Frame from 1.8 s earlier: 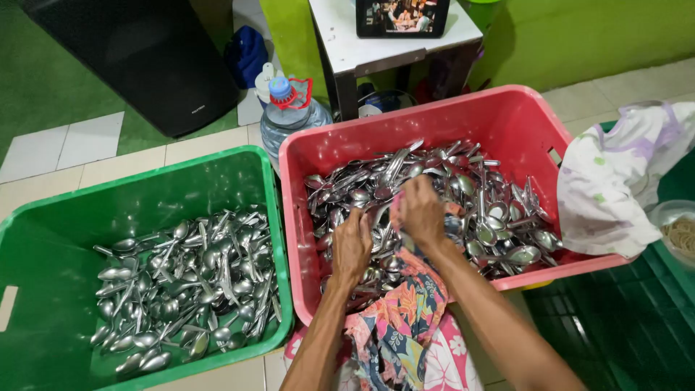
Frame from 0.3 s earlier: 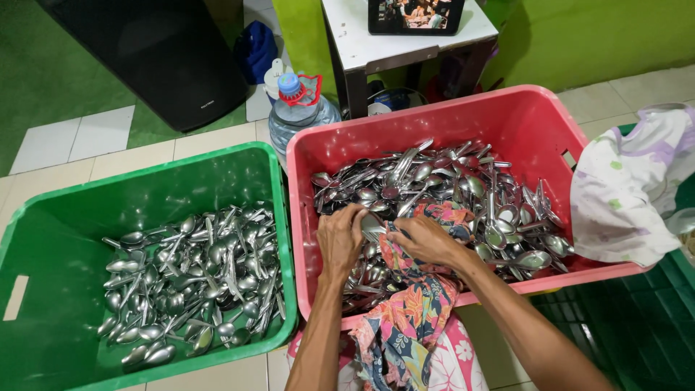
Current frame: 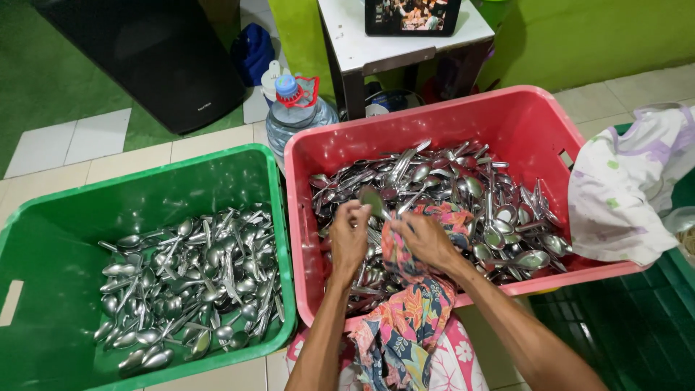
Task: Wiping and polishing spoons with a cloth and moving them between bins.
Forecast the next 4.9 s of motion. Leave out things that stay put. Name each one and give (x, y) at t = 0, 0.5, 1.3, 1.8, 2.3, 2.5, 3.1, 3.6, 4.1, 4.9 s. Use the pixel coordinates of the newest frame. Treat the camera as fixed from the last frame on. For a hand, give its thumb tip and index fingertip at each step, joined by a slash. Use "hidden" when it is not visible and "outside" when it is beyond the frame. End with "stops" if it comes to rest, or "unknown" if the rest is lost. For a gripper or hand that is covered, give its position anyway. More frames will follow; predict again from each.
floral cloth: (413, 304) (412, 302) (412, 305) (410, 308) (407, 305) (407, 309) (406, 310) (406, 307) (402, 305) (400, 311)
small bunch of metal spoons: (372, 204) (341, 200) (379, 213) (373, 212) (368, 211) (371, 210) (381, 209) (390, 208) (364, 220) (352, 220)
left hand: (369, 208)/(364, 207) (353, 211)/(360, 223) (376, 237)/(382, 217) (380, 236)/(387, 225) (358, 227)/(364, 226) (360, 230)/(369, 224) (381, 227)/(384, 233) (394, 231)/(389, 230) (352, 206)/(360, 196) (336, 204)/(344, 204)
right hand: (397, 227)/(407, 243) (403, 256)/(386, 215) (392, 215)/(389, 211) (392, 211)/(396, 206) (416, 202)/(415, 192) (384, 219)/(377, 216) (392, 214)/(378, 206) (396, 204)/(395, 212) (396, 204)/(393, 210) (374, 249)/(369, 235)

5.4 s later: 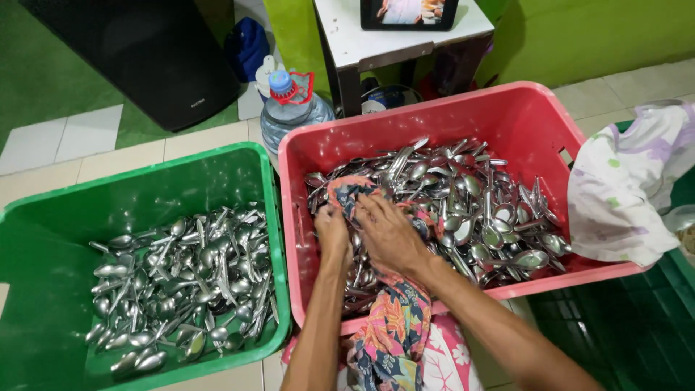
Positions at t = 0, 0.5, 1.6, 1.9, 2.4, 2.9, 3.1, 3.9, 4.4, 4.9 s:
floral cloth: (395, 299) (423, 260) (418, 248) (417, 249) (413, 270) (403, 299) (404, 299) (406, 301) (403, 305) (398, 303)
small bunch of metal spoons: hidden hidden hidden hidden (340, 196) (358, 214) (365, 217) (369, 216) (364, 207) (346, 193)
left hand: (343, 203)/(344, 201) (216, 185)/(169, 183) (388, 188)/(383, 192) (377, 186)/(374, 187) (336, 206)/(333, 205) (359, 218)/(367, 212) (368, 221)/(372, 221) (372, 223)/(374, 222) (347, 209)/(347, 200) (362, 204)/(377, 207)
right hand: (362, 232)/(350, 208) (472, 168)/(469, 173) (448, 173)/(445, 180) (443, 175)/(448, 182) (431, 178)/(440, 173) (374, 220)/(374, 217) (383, 215)/(384, 217) (390, 209)/(389, 211) (394, 219)/(393, 212) (371, 228)/(376, 223)

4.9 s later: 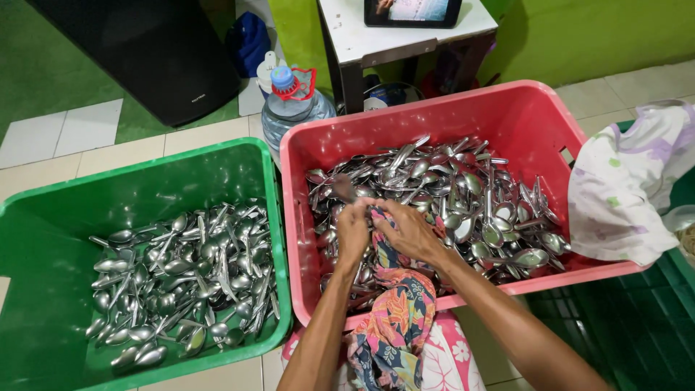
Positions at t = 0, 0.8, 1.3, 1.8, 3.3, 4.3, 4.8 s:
floral cloth: (397, 302) (396, 303) (402, 288) (399, 298) (397, 298) stops
small bunch of metal spoons: (346, 191) (367, 196) (379, 199) (381, 212) (385, 230) (339, 204) (357, 202)
left hand: (363, 202)/(378, 205) (371, 219)/(374, 234) (365, 217)/(379, 226) (383, 223)/(388, 231) (387, 194)/(398, 197) (325, 189)/(341, 184) (329, 184)/(340, 191)
right hand: (371, 227)/(376, 221) (381, 205)/(387, 204) (416, 193)/(415, 178) (392, 203)/(383, 195) (380, 206)/(387, 207) (361, 253)/(349, 233) (395, 209)/(393, 198)

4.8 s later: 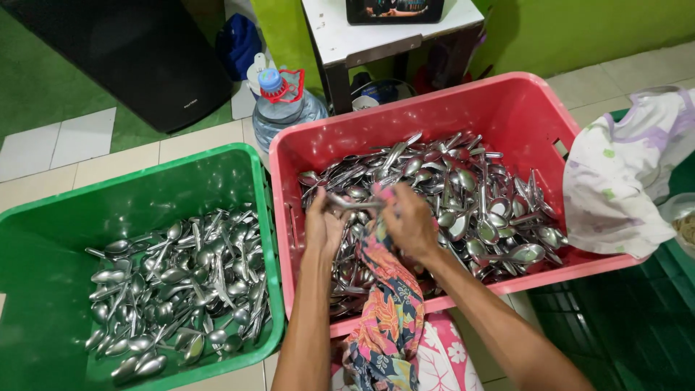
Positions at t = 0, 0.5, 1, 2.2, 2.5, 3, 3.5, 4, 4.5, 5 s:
floral cloth: (389, 302) (387, 300) (388, 305) (383, 302) (384, 297) (378, 307) (384, 316) (382, 319) (380, 324) (380, 326)
small bunch of metal spoons: (350, 203) (345, 204) (339, 205) (345, 197) (346, 196) (353, 212) (344, 210) (354, 214) (355, 228) hidden
left hand: (321, 186)/(333, 193) (345, 201)/(349, 204) (319, 191)/(331, 200) (351, 205)/(364, 205) (333, 206)/(341, 203) (346, 211)/(358, 212) (344, 227)/(350, 218) (362, 236)/(351, 208) (337, 206)/(352, 195) (327, 199)/(344, 193)
right hand: (388, 209)/(385, 198) (362, 228)/(345, 205) (371, 228)/(375, 220) (368, 221)/(367, 205) (388, 193)/(396, 182) (371, 208)/(365, 195) (351, 221)/(356, 217) (354, 221)/(359, 219) (346, 238)/(362, 246) (358, 255)/(345, 241)

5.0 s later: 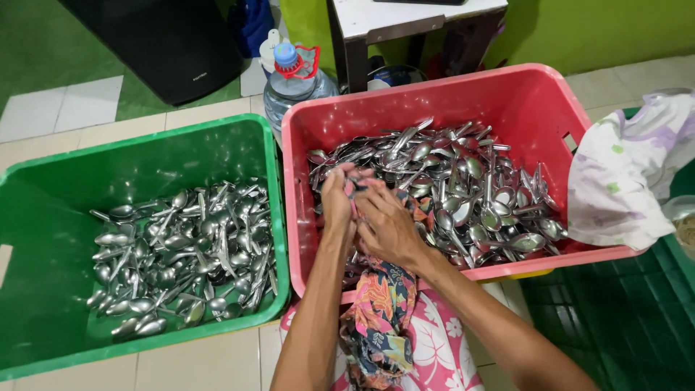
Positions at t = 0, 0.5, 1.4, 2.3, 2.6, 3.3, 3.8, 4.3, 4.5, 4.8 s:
floral cloth: (382, 293) (385, 288) (401, 252) (401, 239) (430, 226) (435, 181) (411, 168) (473, 172) (451, 173) (439, 162)
left hand: (336, 170)/(353, 165) (345, 152)/(364, 159) unknown
right hand: (364, 225)/(352, 211) (360, 206)/(356, 195) (421, 165)/(421, 161) (433, 148)/(429, 145) (483, 132)/(466, 122) (510, 73)/(498, 94) (532, 118)/(505, 115) (513, 86)/(499, 86) (539, 96)/(533, 107) (543, 72)/(540, 115)

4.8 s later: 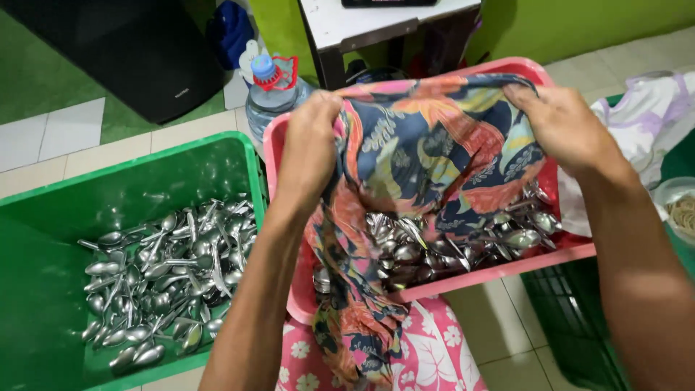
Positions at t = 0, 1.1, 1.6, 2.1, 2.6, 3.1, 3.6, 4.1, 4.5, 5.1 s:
floral cloth: (413, 179) (473, 215) (475, 206) (445, 242) (456, 228) (428, 245) (402, 277) (402, 274) (398, 279) (397, 267)
small bunch of metal spoons: hidden hidden hidden (347, 190) (352, 188) (357, 186) (371, 208) (361, 208) (368, 199) (363, 203)
left hand: (333, 97)/(345, 118) (449, 192)/(452, 199) (454, 161)/(463, 181) (358, 203)/(358, 199) (407, 183)/(404, 179) (378, 196)/(376, 192) (365, 213)/(373, 223) (353, 208)/(360, 208) (361, 214)/(370, 214) (362, 214)/(370, 218)

